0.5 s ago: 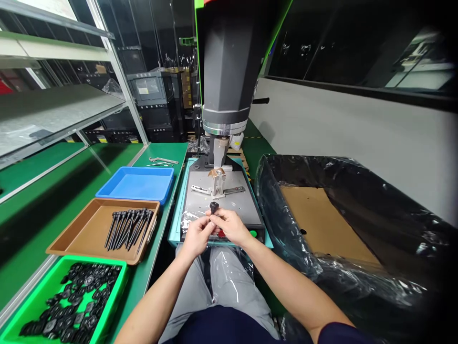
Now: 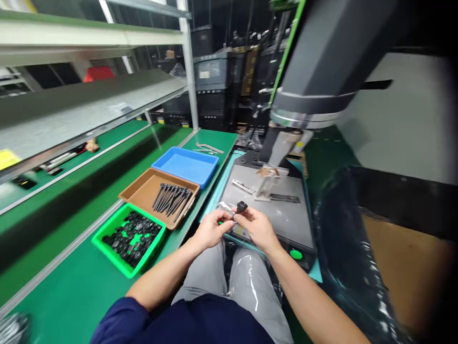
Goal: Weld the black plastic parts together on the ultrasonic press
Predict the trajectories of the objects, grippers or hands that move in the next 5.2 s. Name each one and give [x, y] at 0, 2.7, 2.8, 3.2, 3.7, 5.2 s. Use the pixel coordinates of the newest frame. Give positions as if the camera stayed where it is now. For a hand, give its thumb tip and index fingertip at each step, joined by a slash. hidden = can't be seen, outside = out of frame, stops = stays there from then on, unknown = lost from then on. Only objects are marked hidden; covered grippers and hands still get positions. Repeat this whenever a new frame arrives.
black plastic rod with round head: hidden hidden hidden [244, 247] [242, 254] [263, 231]
small black plastic cap: hidden [222, 244] [230, 240] [225, 234] [226, 238] [260, 226]
left hand: [231, 221]/[231, 221] [228, 250]/[224, 243] [235, 248]/[232, 239] [224, 240]/[225, 231] [225, 245]/[228, 235] [259, 232]/[262, 230]

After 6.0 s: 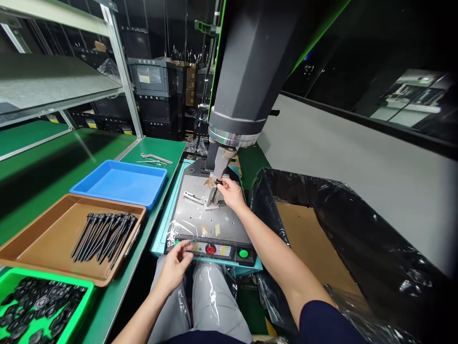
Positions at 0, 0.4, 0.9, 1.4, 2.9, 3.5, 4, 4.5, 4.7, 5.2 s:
clear plastic film sheet: [209, 287] [209, 287] [209, 287] [209, 287] [206, 175] [203, 189] [203, 190] [208, 203] stops
left hand: [194, 253]/[191, 241] [190, 258]/[189, 249] [187, 257]/[187, 252] [152, 269]/[152, 263] [183, 162]/[179, 160] [180, 165]/[176, 164] [180, 168]/[176, 168] [166, 202]/[164, 200] [168, 231]/[164, 223] [174, 239]/[169, 228]
right hand: [219, 185]/[218, 180] [218, 182]/[217, 184] [225, 183]/[221, 181] [251, 249]/[254, 242] [231, 166]/[232, 165] [225, 167]/[225, 166] [224, 165]/[225, 167] [253, 211]/[253, 207] [246, 242]/[252, 232] [245, 251]/[253, 236]

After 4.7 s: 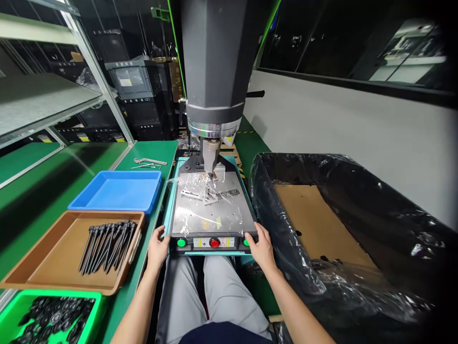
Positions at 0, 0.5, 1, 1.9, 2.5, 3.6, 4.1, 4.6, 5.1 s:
black plastic rod with round head: [210, 178] [210, 178] [210, 178] [210, 178] [210, 178] [210, 178] [207, 179] [215, 214] [205, 245]
clear plastic film sheet: [205, 199] [205, 199] [205, 199] [208, 209] [211, 221] [219, 289] stops
left hand: [170, 233]/[165, 226] [178, 240]/[171, 230] [174, 240]/[171, 231] [180, 248]/[177, 246] [186, 252]/[185, 254] unknown
right hand: [249, 233]/[255, 222] [249, 242]/[256, 226] [248, 242]/[256, 225] [232, 225]/[235, 218] [235, 250]/[238, 247] [225, 196]/[224, 188] [209, 176]/[207, 174] [209, 223]/[212, 211] [204, 245]/[202, 236]

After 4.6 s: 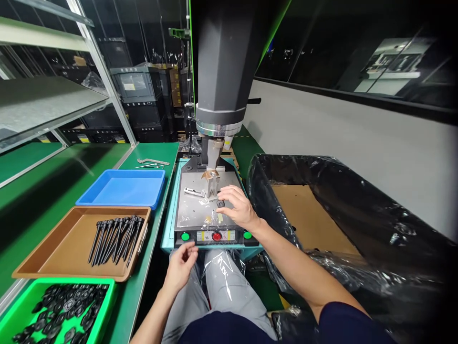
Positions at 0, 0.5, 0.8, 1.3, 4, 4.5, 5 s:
black plastic rod with round head: [221, 204] [213, 231] [211, 235] [200, 234] hidden hidden hidden
small black plastic cap: hidden hidden hidden hidden [166, 271] [191, 261] [187, 264]
left hand: [197, 252]/[195, 243] [217, 240]/[217, 239] [217, 245]/[217, 242] [203, 251]/[203, 252] [165, 269]/[167, 264] [190, 259]/[193, 258] [184, 266]/[183, 265]
right hand: [216, 211]/[218, 201] [212, 229]/[210, 223] [208, 236]/[207, 239] [195, 244]/[196, 236] unknown

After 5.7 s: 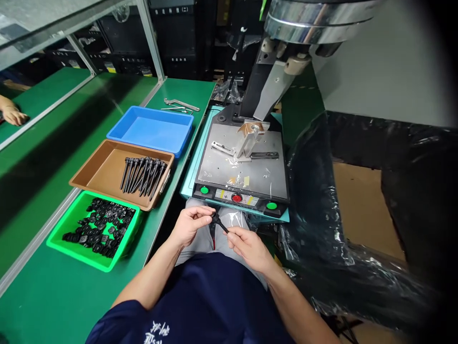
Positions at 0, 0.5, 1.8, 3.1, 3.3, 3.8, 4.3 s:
black plastic rod with round head: [223, 226] [222, 227] [222, 228] [256, 157] [259, 133] [253, 129] [253, 130]
left hand: [213, 219]/[211, 214] [213, 217]/[212, 212] [217, 215]/[217, 212] [227, 203]/[226, 192] [222, 208]/[222, 202] [214, 209]/[215, 205] [216, 209]/[216, 207]
right hand: [227, 233]/[223, 237] [227, 234]/[222, 239] [230, 234]/[223, 240] [267, 149]/[268, 141] [262, 132]/[262, 126] [257, 124]/[254, 127] [256, 126]/[254, 127]

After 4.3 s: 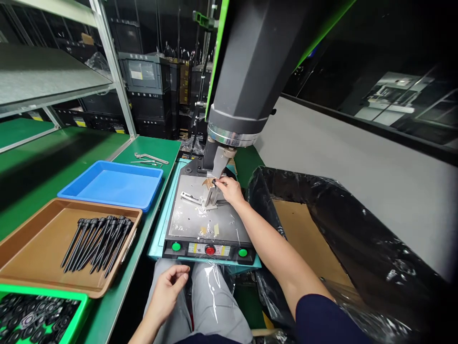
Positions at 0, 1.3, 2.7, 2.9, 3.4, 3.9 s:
clear plastic film sheet: [212, 289] [204, 214] [215, 189] [215, 189] [218, 193] [218, 193]
left hand: [189, 273]/[190, 269] [170, 216]/[169, 220] [195, 164]/[191, 169] [195, 164]/[192, 169] [175, 174]/[176, 178] [174, 243]/[167, 232]
right hand: [217, 182]/[215, 182] [229, 217]/[230, 209] [237, 170]/[238, 168] [235, 171]/[238, 169] [262, 178]/[261, 176] [245, 249]/[253, 237]

